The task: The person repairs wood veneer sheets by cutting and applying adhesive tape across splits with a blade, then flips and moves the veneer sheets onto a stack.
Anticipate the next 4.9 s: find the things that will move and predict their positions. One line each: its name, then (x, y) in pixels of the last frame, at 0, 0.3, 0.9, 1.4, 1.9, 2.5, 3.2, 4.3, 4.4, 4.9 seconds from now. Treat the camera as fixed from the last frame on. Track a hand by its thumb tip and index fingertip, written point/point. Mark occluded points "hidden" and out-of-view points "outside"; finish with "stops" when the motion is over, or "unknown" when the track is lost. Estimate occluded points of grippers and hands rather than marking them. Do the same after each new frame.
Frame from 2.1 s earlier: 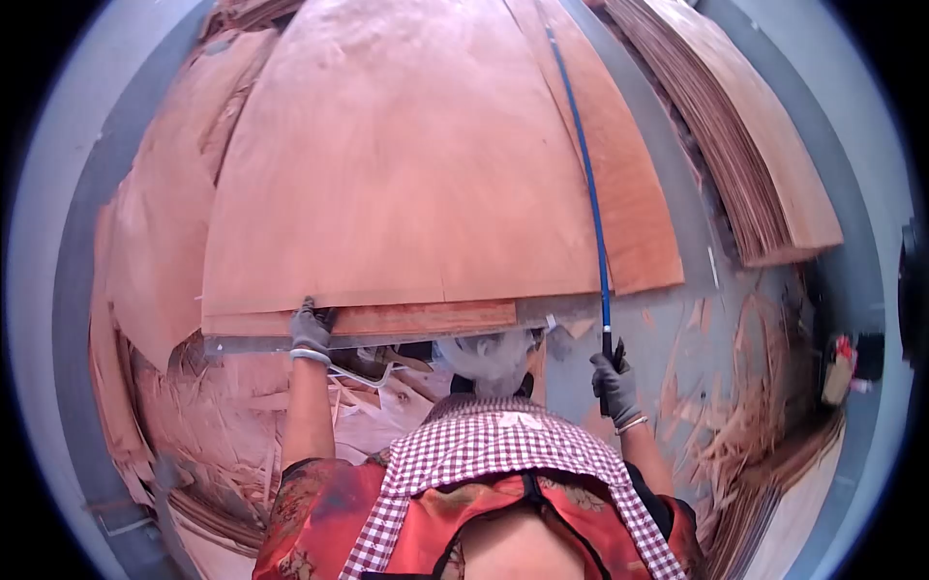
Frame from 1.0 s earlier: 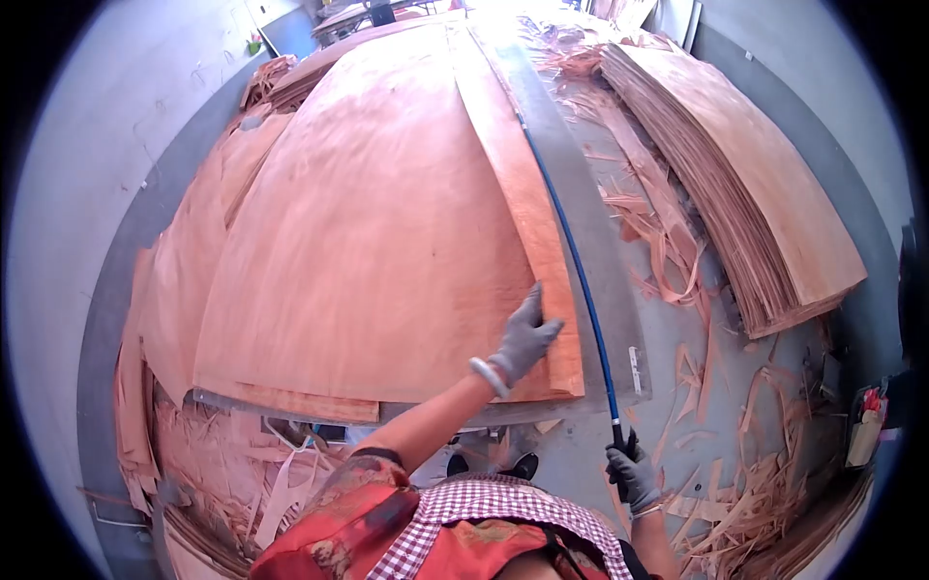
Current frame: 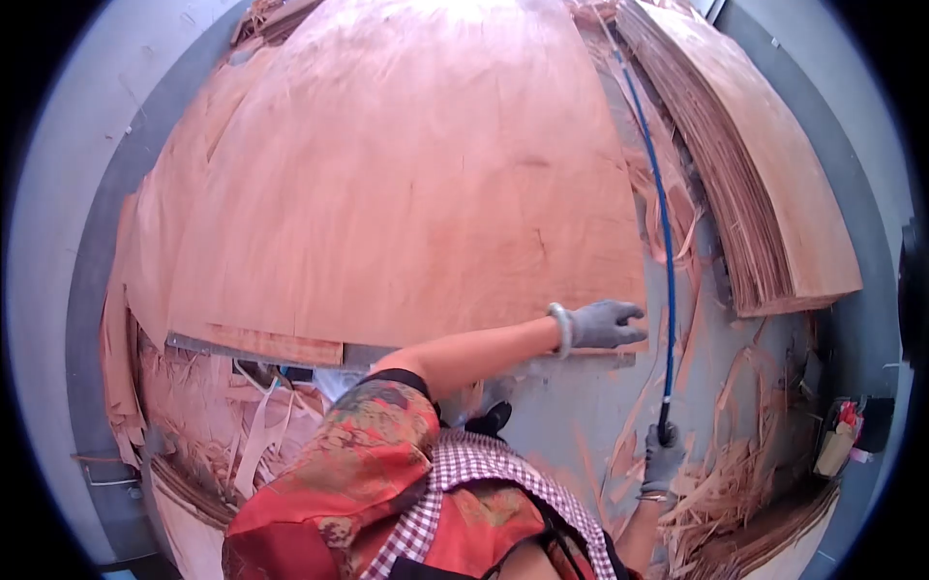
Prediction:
long blue-handled pole: (660, 196) (639, 236) (350, 236) (258, 263) stops
large split veneer sheet: (421, 167) (427, 208) stops
small dark cutting blade: hidden hidden (409, 382) (386, 400) (730, 365) (548, 217) (617, 265) (505, 81) (502, 85) (503, 70)
white tape strip: hidden hidden hidden (366, 403) (696, 390) (596, 256) (611, 268) (553, 90) (548, 86) (546, 70)
left hand: (641, 335)/(641, 314) (515, 432)/(518, 433) (310, 401)/(313, 406) (321, 380)/(312, 363) (562, 300)/(550, 267) (559, 293)/(548, 262) (561, 256)/(546, 229) (526, 126)/(505, 117) (519, 106)/(499, 99) (520, 102)/(500, 92)
right hand: (654, 428)/(658, 429) (623, 432)/(627, 431) (398, 391)/(402, 381) (374, 421)/(373, 416) (724, 372)/(723, 361) (553, 234)/(550, 231) (629, 269)/(623, 273) (513, 87)/(509, 91) (512, 90)/(508, 93) (512, 69)/(512, 72)

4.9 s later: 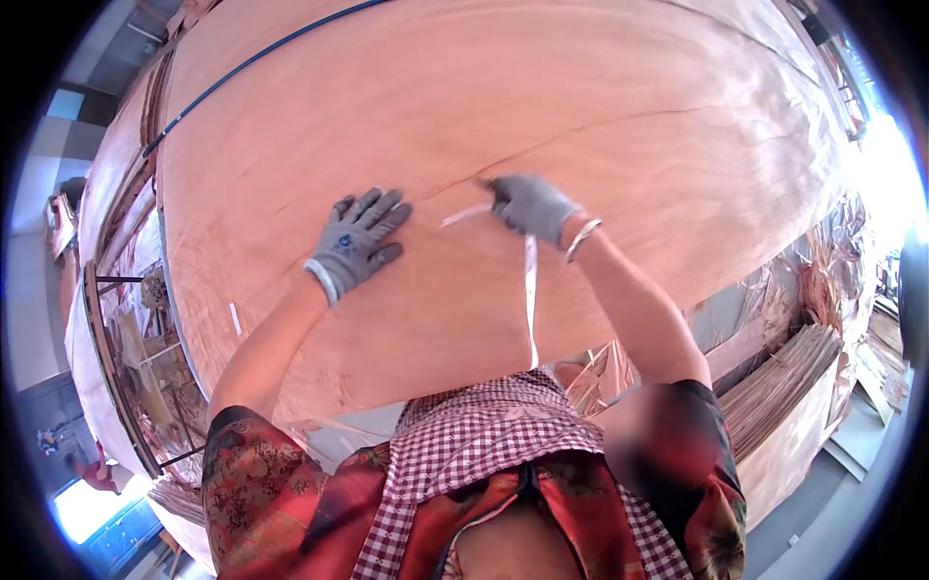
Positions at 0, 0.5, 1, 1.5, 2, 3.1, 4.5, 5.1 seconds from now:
small dark cutting blade: (492, 186) (624, 116) (636, 169) (726, 109) (728, 99) (729, 146) (792, 153) (773, 148)
white tape strip: (530, 268) (609, 220) (613, 243) (717, 159) (724, 154) (724, 173) (787, 180) (775, 192)
left hand: (395, 246)/(404, 205) (571, 150)/(581, 122) (597, 149)/(604, 120) (707, 106)/(712, 88) (688, 127)/(682, 98) (713, 140)/(713, 110) (786, 152)/(786, 139) (765, 163)/(770, 147)
right hand: (496, 203)/(502, 203) (611, 137)/(608, 131) (624, 182)/(618, 181) (718, 116)/(711, 114) (726, 111)/(715, 105) (728, 151)/(721, 147) (787, 157)/(785, 161) (770, 158)/(768, 159)

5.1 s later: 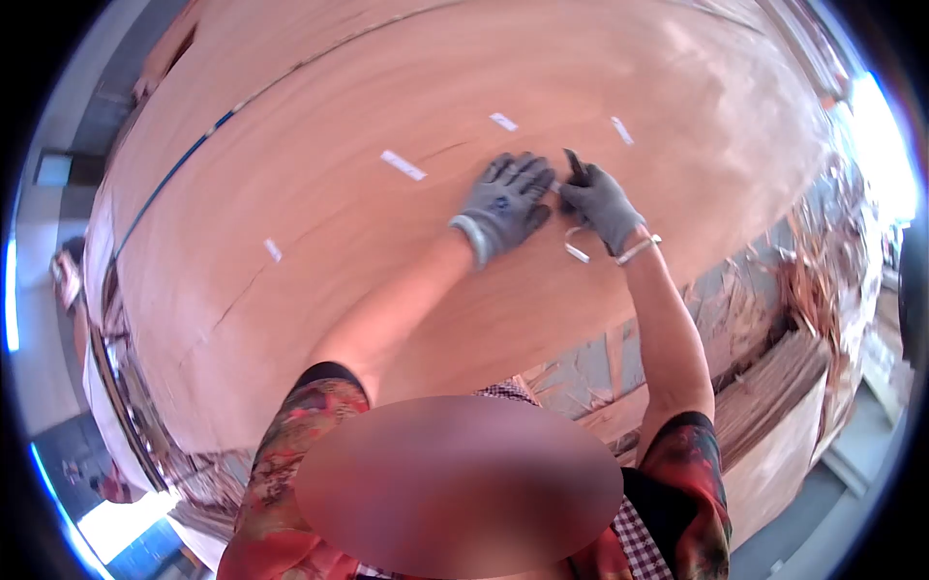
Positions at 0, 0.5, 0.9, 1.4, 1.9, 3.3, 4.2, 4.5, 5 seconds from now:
small dark cutting blade: (575, 167) (544, 270) (329, 448) (164, 397) (180, 354) (160, 436) (141, 423) (128, 387) (123, 347)
white tape strip: (572, 244) (521, 245) (321, 430) (169, 399) (203, 378) (142, 435) (153, 381) (153, 381) hidden
left hand: (542, 204)/(550, 173) (520, 253)/(526, 224) (312, 480)/(308, 469) (229, 495)/(223, 488) (183, 379)/(174, 366) (143, 443)/(144, 441) (141, 385)/(144, 370) (147, 389)/(150, 390) (142, 385)/(145, 384)
right hand: (564, 188)/(568, 188) (529, 279)/(523, 271) (329, 453)/(322, 443) (173, 408)/(169, 400) (180, 367)/(189, 357) (161, 445)/(160, 435) (135, 415)/(140, 406) (127, 391)/(131, 393) (153, 316)/(157, 311)

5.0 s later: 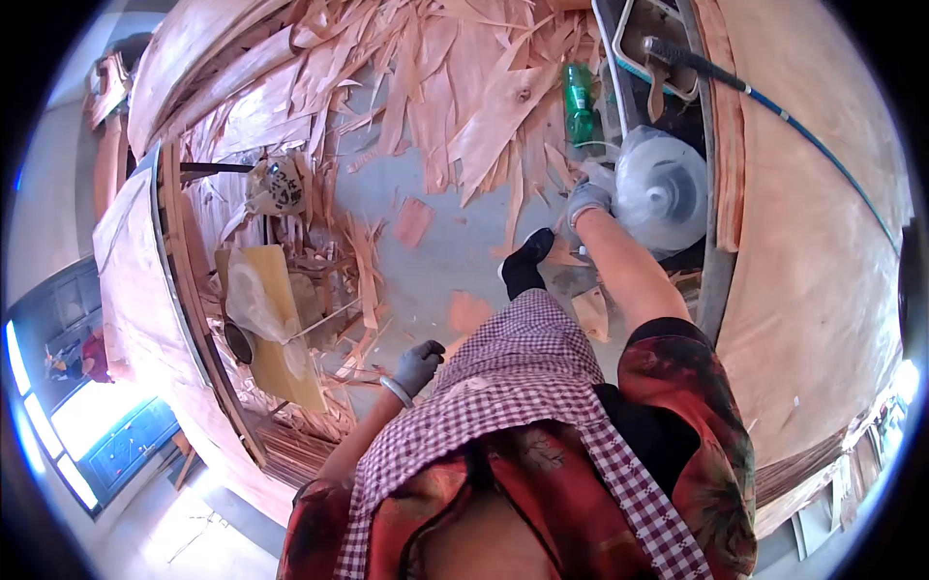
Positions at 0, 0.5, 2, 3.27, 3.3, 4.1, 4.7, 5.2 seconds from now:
small dark cutting blade: (614, 317) (627, 187) hidden hidden hidden hidden (688, 130) (546, 523)
white tape strip: hidden (564, 200) (718, 479) hidden hidden (452, 2) (677, 81) (709, 261)
left hand: (436, 356)/(442, 350) (549, 205)/(531, 192) (751, 340)/(758, 330) (675, 37)/(688, 39) (674, 39)/(686, 41) outside (687, 54)/(684, 55) outside
right hand: (573, 211)/(576, 203) (610, 211)/(608, 207) unknown

